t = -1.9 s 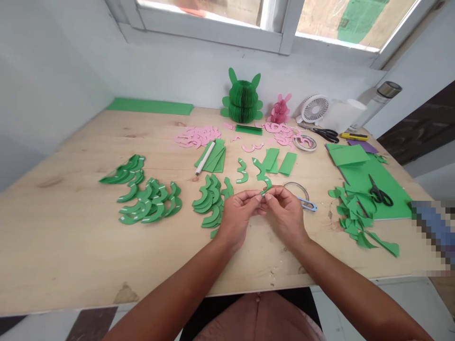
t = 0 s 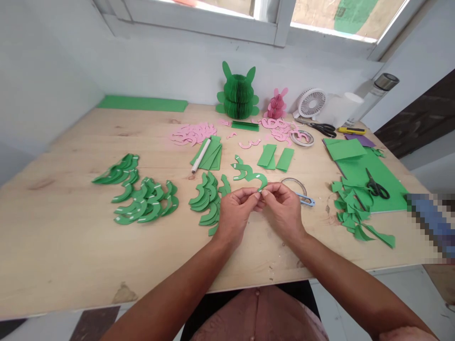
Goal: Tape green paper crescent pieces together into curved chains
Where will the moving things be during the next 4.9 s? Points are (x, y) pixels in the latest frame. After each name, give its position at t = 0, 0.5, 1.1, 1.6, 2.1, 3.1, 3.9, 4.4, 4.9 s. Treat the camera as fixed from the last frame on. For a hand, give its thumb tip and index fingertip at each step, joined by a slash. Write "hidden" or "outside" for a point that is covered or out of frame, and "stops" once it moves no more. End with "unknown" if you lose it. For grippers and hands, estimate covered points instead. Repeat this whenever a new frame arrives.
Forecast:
green wavy paper piece with tape dots: (254, 176) (255, 175) (257, 176) (255, 175) (252, 174) (260, 177) (305, 176) (320, 181) (324, 180)
left hand: (264, 195)/(262, 194) (265, 196)/(262, 194) (265, 195)/(262, 193) (263, 194)/(261, 193) (261, 193)/(259, 191) (264, 195)/(260, 195) (267, 203)/(265, 195) (267, 209)/(271, 209) (269, 211)/(273, 209)
right hand: (262, 191)/(264, 193) (263, 192)/(265, 193) (263, 193)/(264, 195) (262, 194)/(263, 195) (266, 192)/(265, 189) (267, 188)/(266, 194) (305, 174)/(302, 181) (329, 187)/(326, 191) (291, 202)/(291, 195)

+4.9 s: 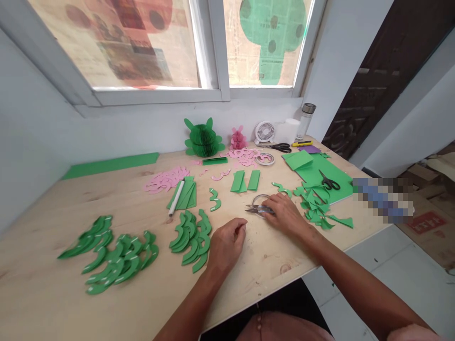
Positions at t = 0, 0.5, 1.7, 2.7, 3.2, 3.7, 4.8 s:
green wavy paper piece with tape dots: (282, 189) (282, 189) (261, 202) (87, 275) hidden hidden hidden
left hand: (244, 228)/(248, 225) (243, 228)/(247, 224) (250, 225)/(248, 215) (89, 274)/(68, 250) unknown
right hand: (264, 214)/(263, 208) (264, 204)/(262, 201) (269, 207)/(264, 201) (313, 241)/(307, 231) (373, 235)/(365, 226) (420, 221)/(420, 208) (410, 226)/(418, 209)

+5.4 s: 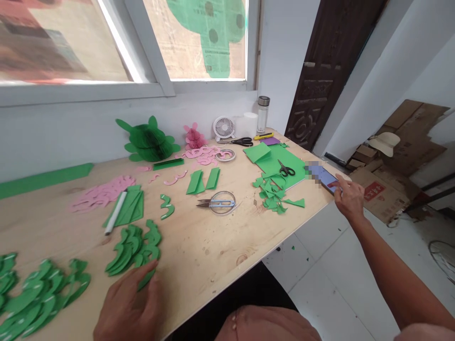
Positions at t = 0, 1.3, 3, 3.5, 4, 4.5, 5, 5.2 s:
right hand: (337, 187)/(335, 174) (335, 177)/(333, 164) (335, 198)/(334, 183) (332, 196)/(329, 180) (263, 197)/(257, 180) (259, 202)/(252, 187) (213, 204)/(210, 200) (213, 204)/(211, 199)

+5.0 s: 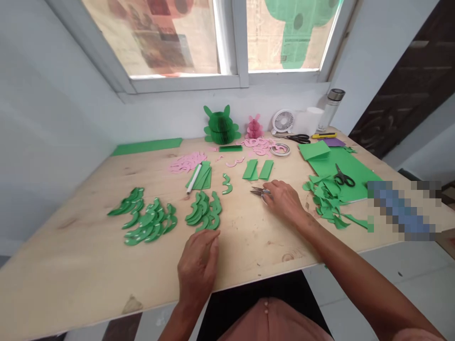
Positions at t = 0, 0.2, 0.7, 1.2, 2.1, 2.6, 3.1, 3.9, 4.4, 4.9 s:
left hand: (214, 243)/(219, 235) (211, 243)/(218, 236) (186, 176)/(187, 178) (193, 180)/(191, 182) (190, 183)/(188, 188) (192, 178)/(190, 180) (191, 173)/(190, 174) (200, 213)/(200, 206) (198, 216)/(200, 207) (199, 215)/(203, 203)

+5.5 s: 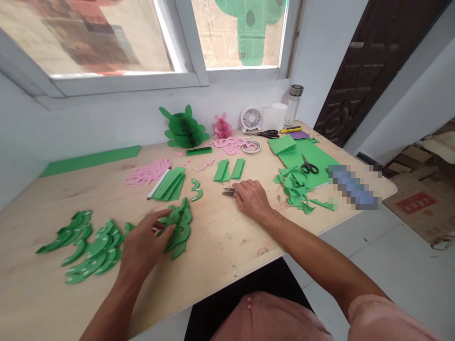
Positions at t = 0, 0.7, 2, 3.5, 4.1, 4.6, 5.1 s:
plain green wavy paper piece: hidden hidden (195, 215) (229, 220) (234, 220) stops
left hand: (172, 225)/(172, 214) (172, 234)/(171, 222) (195, 234)/(188, 209) (227, 214)/(225, 222) (229, 226)/(234, 226) stops
right hand: (237, 194)/(233, 190) (237, 195)/(233, 191) (219, 200)/(217, 206) (230, 213)/(234, 220) (238, 212)/(241, 212) (314, 181)/(311, 178) (302, 170)/(301, 169)

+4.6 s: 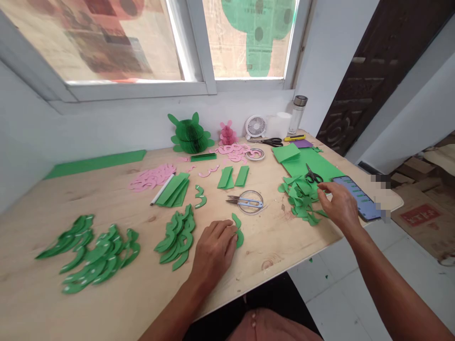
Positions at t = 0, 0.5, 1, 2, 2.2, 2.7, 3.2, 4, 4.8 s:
right hand: (320, 191)/(317, 188) (307, 179)/(306, 178) (314, 169)/(312, 171) (385, 200)/(379, 186) (393, 207)/(387, 193) (349, 201)/(364, 185) (344, 197)/(360, 179) (352, 201)/(366, 185) (349, 198)/(366, 182)

